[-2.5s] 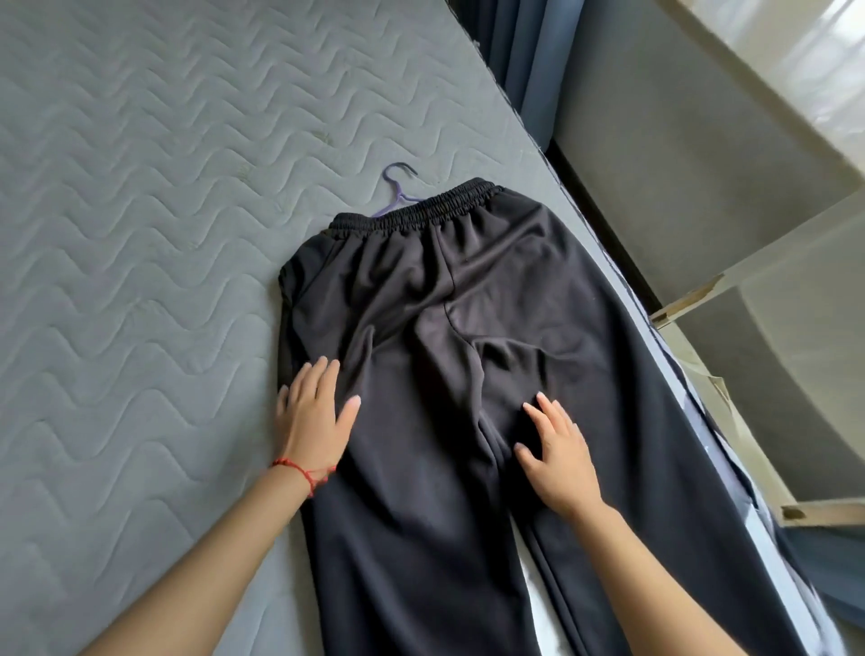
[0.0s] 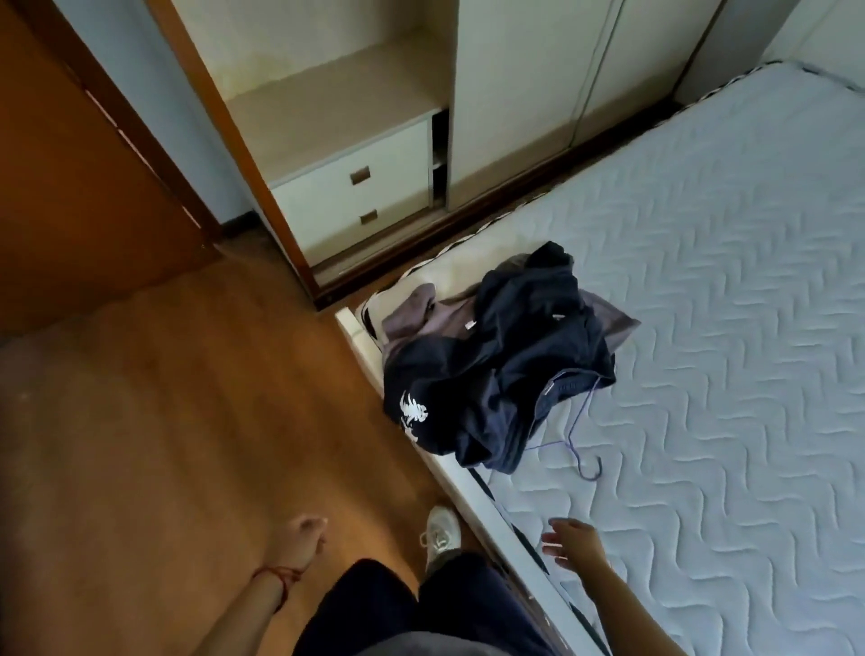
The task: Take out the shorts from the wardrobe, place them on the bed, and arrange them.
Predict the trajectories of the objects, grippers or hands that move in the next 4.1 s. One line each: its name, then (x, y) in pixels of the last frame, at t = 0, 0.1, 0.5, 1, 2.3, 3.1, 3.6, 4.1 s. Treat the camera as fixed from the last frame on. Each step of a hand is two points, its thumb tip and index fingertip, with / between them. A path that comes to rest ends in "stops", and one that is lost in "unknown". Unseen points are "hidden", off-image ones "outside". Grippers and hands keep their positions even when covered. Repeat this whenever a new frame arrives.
navy shorts on a purple hanger: (493, 376) (493, 376) (493, 376) (481, 380) (526, 439) outside outside outside
right hand: (553, 525)/(545, 527) (542, 499)/(535, 500) (523, 474)/(518, 475) (499, 454)/(491, 455) (631, 518)/(628, 525) outside unknown

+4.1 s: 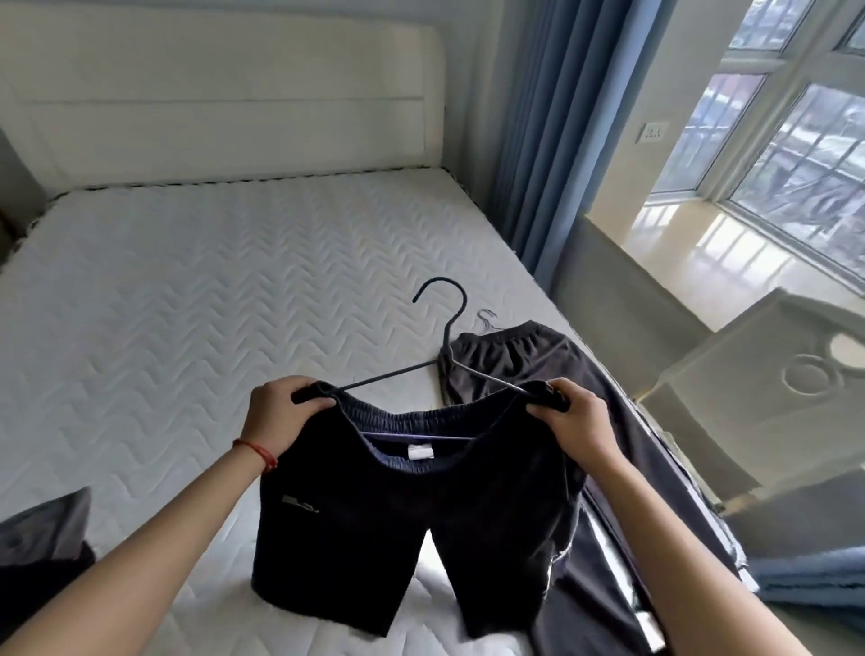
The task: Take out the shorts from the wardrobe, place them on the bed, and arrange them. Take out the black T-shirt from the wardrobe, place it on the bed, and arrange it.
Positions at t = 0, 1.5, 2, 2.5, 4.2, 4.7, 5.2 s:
navy shorts on a purple hanger: (419, 503) (411, 487) (416, 495) (417, 499) (392, 473) stops
left hand: (333, 398)/(324, 387) (293, 538)/(263, 546) (269, 564)/(263, 576) (279, 628)/(284, 639) outside unknown
right hand: (526, 407)/(531, 390) (418, 526)/(413, 518) (389, 585)/(389, 579) (426, 594)/(425, 592) outside outside outside

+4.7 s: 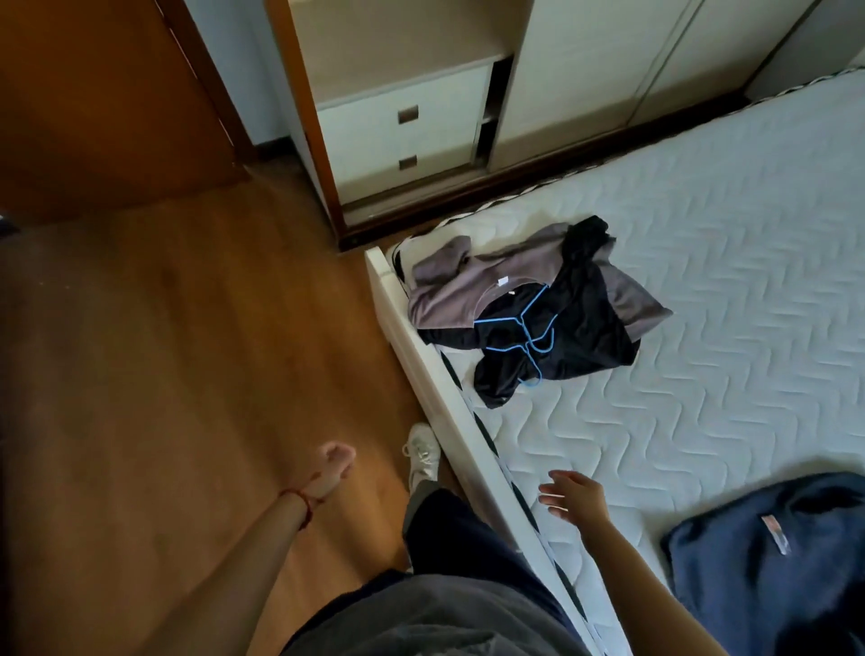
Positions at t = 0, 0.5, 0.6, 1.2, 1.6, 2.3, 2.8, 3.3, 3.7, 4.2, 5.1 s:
black Li-Ning T-shirt on a blue hanger: (561, 325) (561, 325) (561, 325) (561, 325) (561, 325) (566, 332) (571, 291) (553, 260) (549, 254) (545, 268) (590, 261)
gray T-shirt on a blue hanger: (480, 281) (480, 281) (480, 281) (480, 281) (480, 281) (480, 281) (480, 281) (480, 281) (478, 304) (479, 307) (494, 292)
right hand: (554, 479)/(546, 478) (506, 319)/(501, 320) (505, 302)/(498, 299) (476, 330)/(472, 328) (484, 359)/(484, 357) (482, 344)/(476, 343) (564, 313)/(569, 316) (568, 254)/(573, 254) (570, 250)/(575, 250) (562, 265)/(566, 267) (677, 274)/(672, 278)

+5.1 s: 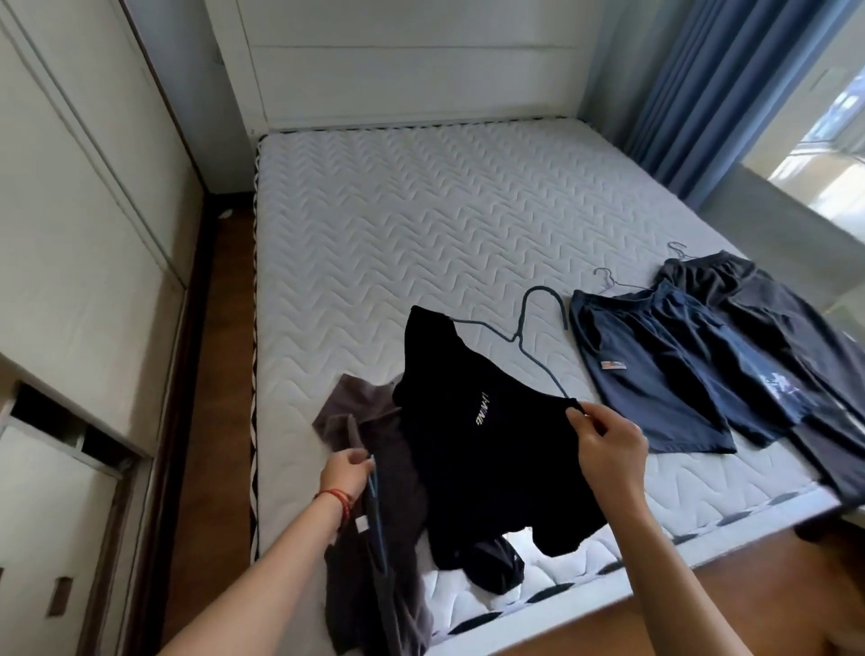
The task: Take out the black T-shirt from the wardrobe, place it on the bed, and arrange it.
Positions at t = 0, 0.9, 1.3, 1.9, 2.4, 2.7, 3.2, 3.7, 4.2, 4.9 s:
black Li-Ning T-shirt on a blue hanger: (487, 453) (708, 433) outside outside outside (760, 353) (684, 321) (597, 337) (588, 381) (586, 408)
gray T-shirt on a blue hanger: (376, 521) (436, 418) stops
left hand: (374, 464)/(370, 458) (680, 148)/(675, 151) outside outside outside/(851, 212) (714, 198)/(704, 203) (625, 217)/(616, 225) (533, 262)/(522, 266) (548, 413)/(530, 413) (550, 484)/(560, 498)
right hand: (573, 407)/(566, 409) outside unknown

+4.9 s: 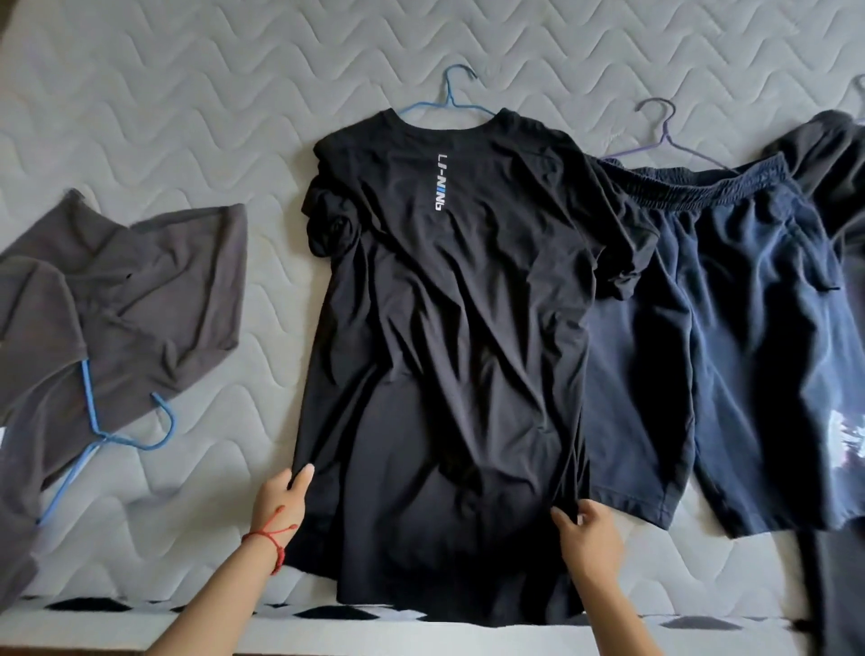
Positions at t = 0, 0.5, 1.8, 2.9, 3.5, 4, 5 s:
black Li-Ning T-shirt on a blue hanger: (453, 365) (440, 358) (454, 313) (458, 296) (458, 297) (454, 295) (449, 310)
left hand: (309, 466)/(306, 494) (300, 526)/(297, 530) (292, 248)/(289, 238) (220, 180)/(225, 176) (222, 220)/(212, 229) (228, 207)/(211, 187) (205, 268)/(172, 271)
right hand: (551, 506)/(560, 515) (567, 520)/(583, 525) (438, 343)/(456, 314) stops

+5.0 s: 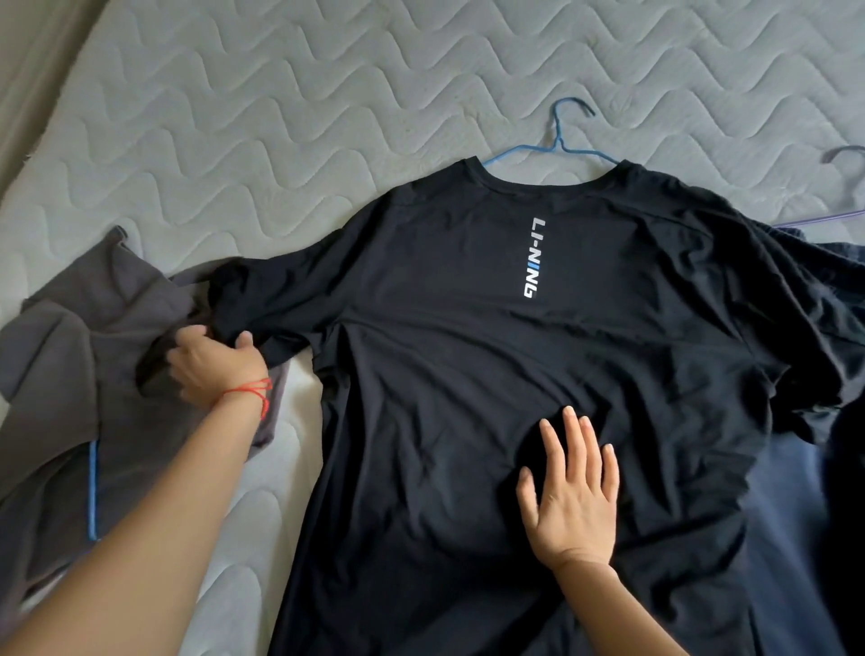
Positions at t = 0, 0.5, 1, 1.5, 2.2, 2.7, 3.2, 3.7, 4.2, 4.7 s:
black Li-Ning T-shirt on a blue hanger: (541, 413) (515, 416) (521, 407) (541, 403) (534, 404) (524, 397) (522, 423) (533, 500) (537, 553) (529, 582)
left hand: (243, 337)/(205, 337) (581, 448)/(564, 399) (575, 442)/(563, 391) (573, 442)/(563, 390) (573, 444)/(562, 391) (571, 445)/(564, 390) (575, 443)/(566, 391) (345, 593)/(314, 551) outside/(274, 649) outside
right hand: (529, 461)/(553, 416) (738, 425)/(743, 401) (803, 328)/(772, 328) outside outside (842, 281)/(843, 284) (711, 456)/(719, 434) outside/(734, 647) outside outside

